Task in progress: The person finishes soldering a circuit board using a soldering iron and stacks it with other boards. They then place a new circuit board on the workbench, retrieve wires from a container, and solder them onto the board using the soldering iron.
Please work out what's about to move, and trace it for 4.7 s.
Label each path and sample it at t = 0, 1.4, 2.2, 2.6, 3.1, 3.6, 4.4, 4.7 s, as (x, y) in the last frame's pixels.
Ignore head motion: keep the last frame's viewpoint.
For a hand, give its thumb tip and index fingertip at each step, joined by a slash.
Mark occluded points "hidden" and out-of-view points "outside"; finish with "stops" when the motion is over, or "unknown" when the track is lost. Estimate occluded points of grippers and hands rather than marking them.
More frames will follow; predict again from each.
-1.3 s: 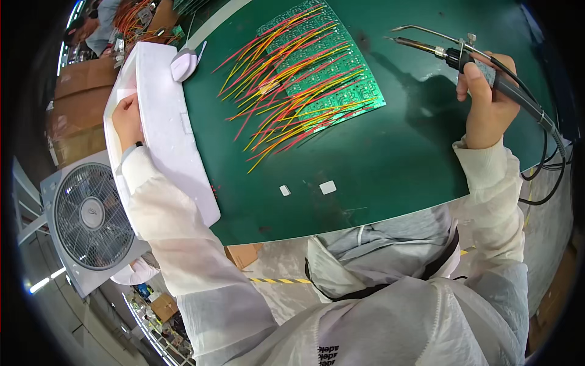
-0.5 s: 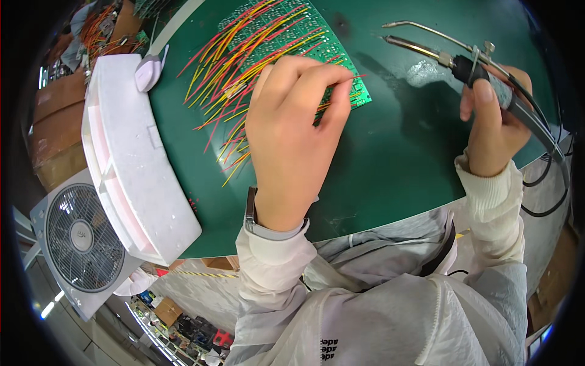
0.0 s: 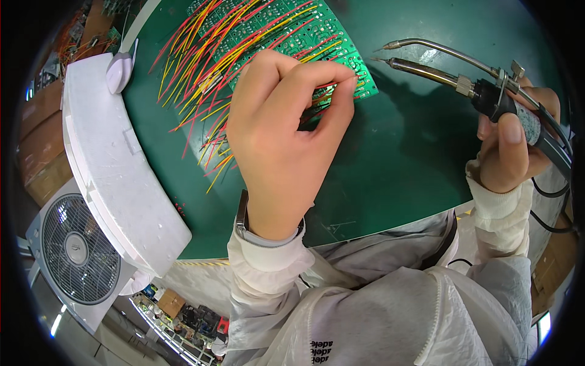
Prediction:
soldering iron: (501, 105) (491, 117) (503, 130) (506, 74) (500, 54) (506, 52) hidden hidden
circuit board with red and yellow wires: (288, 46) (288, 46) (288, 46) (288, 46) (288, 46) (222, 28) hidden hidden
left hand: (339, 85)/(341, 76) (340, 84)/(339, 75) (334, 83)/(343, 76) (332, 78)/(341, 74) (303, 162)/(292, 120) (233, 92)/(235, 79) unknown
right hand: (507, 120)/(510, 88) (489, 133)/(503, 97) (491, 138)/(515, 113) (501, 77)/(516, 69) (481, 41)/(499, 45) (486, 32)/(496, 37) unknown

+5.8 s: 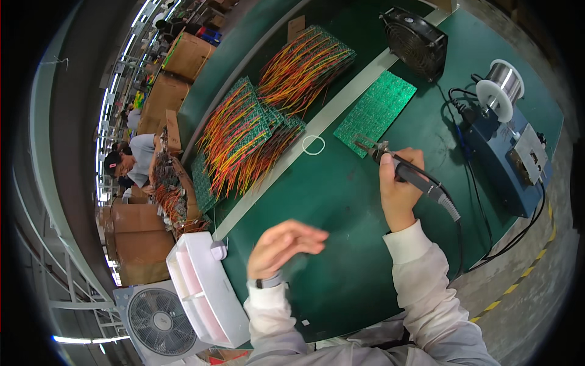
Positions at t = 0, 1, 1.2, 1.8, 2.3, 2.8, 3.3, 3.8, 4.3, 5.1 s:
soldering iron: (399, 166) (399, 159) (400, 159) (399, 154) (371, 261) (390, 253) (387, 258) (386, 262) stops
bare green circuit board: (202, 181) (196, 169) (177, 180) (244, 288) (292, 294) (312, 290) stops
left hand: (287, 236)/(309, 232) (205, 173)/(187, 176) (180, 197)/(181, 185) (262, 326)/(235, 282) (315, 305)/(277, 298) (335, 315)/(309, 305) (331, 310)/(305, 305) (327, 320)/(304, 311) (223, 286)/(221, 285) (227, 289)/(224, 288)
right hand: (383, 155)/(393, 160) (386, 147)/(395, 151) (384, 147)/(393, 151) (379, 145)/(387, 146) (356, 260)/(362, 251) (384, 250)/(382, 243) (381, 257)/(379, 249) (377, 263)/(383, 256) (373, 262)/(379, 260) (376, 262)/(383, 261)

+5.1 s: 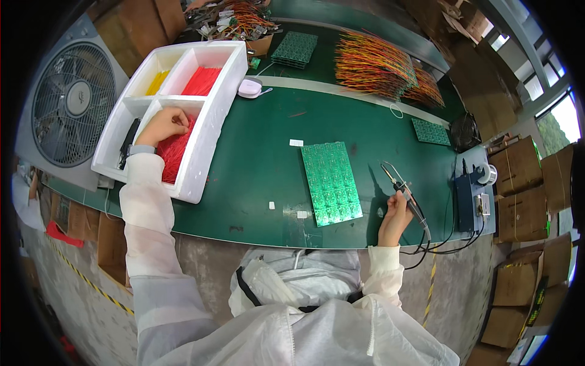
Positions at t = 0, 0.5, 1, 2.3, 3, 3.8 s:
soldering iron: (407, 196) (410, 195) (409, 194) (404, 195) (388, 168) (374, 167)
short red wire: hidden hidden hidden (338, 160) (310, 145) (300, 159)
left hand: (182, 129)/(182, 126) (184, 130)/(181, 131) (181, 121)/(177, 123) (336, 167)/(334, 164) (314, 146)/(314, 143) (309, 157)/(309, 153)
right hand: (401, 191)/(404, 194) (407, 193)/(408, 190) (406, 192)/(406, 191) (399, 192)/(402, 190) (380, 164)/(390, 162) (371, 163)/(380, 162)

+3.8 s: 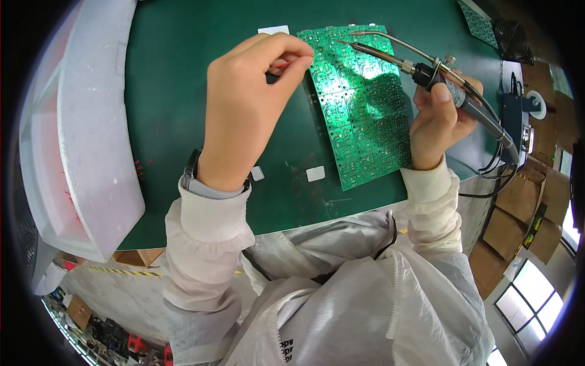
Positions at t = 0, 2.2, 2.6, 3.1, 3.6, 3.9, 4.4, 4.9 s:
soldering iron: (441, 85) (424, 88) (423, 89) (426, 88) (445, 72) (439, 72) (439, 64) (437, 63)
short red wire: (283, 65) (288, 62) (289, 62) (288, 63) (296, 50) (297, 72) stops
left hand: (305, 62)/(303, 54) (312, 60)/(309, 56) (321, 63)/(318, 56) (316, 63)/(314, 56) (293, 57)/(294, 45) (44, 160)/(36, 141) (74, 130)/(74, 131) (67, 125)/(69, 123)
right hand: (440, 80)/(449, 74) (414, 85)/(430, 74) (415, 87)/(433, 78) (421, 87)/(436, 76) (436, 71)/(453, 66) (427, 70)/(443, 62) (424, 63)/(440, 56) (422, 62)/(437, 55)

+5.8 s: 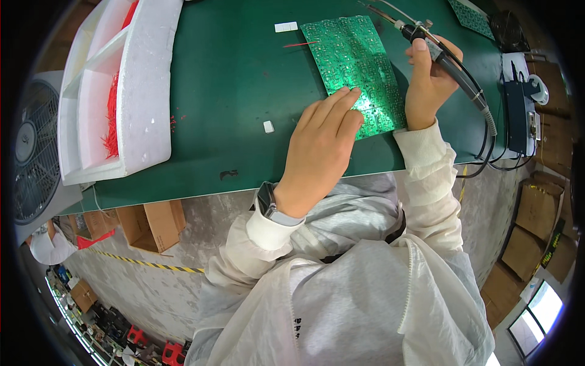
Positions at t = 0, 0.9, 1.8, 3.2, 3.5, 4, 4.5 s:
soldering iron: (428, 44) (457, 53) (425, 57) (406, 60) (406, 60) (405, 61) (399, 63)
bare green circuit board: (355, 75) (356, 66) (350, 63) stops
short red wire: hidden hidden (290, 44) (304, 52) stops
left hand: (354, 126)/(355, 121) (353, 107)/(355, 102) (308, 39)/(308, 31) (314, 50)/(311, 44) (315, 50)/(313, 45) (316, 49)/(314, 44) (319, 48)/(319, 44)
right hand: (412, 42)/(428, 38) (452, 48)/(456, 49) (419, 52)/(431, 49) (404, 56)/(413, 50) (404, 57)/(413, 51) (401, 56)/(411, 52) (394, 60)/(408, 55)

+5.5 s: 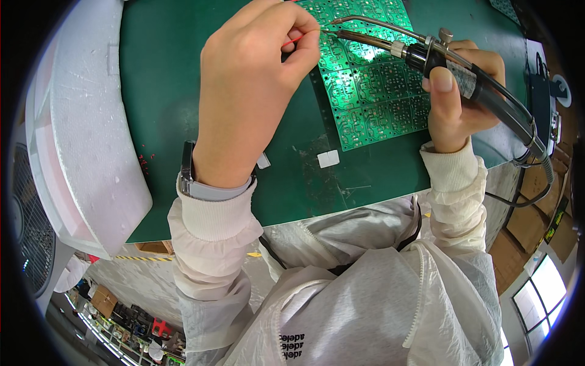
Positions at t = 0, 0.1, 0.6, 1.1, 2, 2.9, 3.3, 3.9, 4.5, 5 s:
soldering iron: (442, 68) (444, 70) (467, 68) (475, 33) (485, 47) (481, 44) (479, 43) (475, 46) (479, 50) (480, 49)
bare green circuit board: (369, 70) (369, 70) (369, 70) (364, 46) (352, 40) (326, 38) (322, 30) (330, 27) stops
short red wire: hidden hidden (295, 37) (246, 58) stops
right hand: (437, 66)/(454, 57) (438, 69)/(456, 60) (462, 67)/(478, 56) (459, 28)/(482, 26) (470, 42)/(487, 38) (466, 41)/(482, 36) (463, 40)/(479, 36) (462, 42)/(478, 39) (464, 46)/(480, 41) (467, 45)/(481, 41)

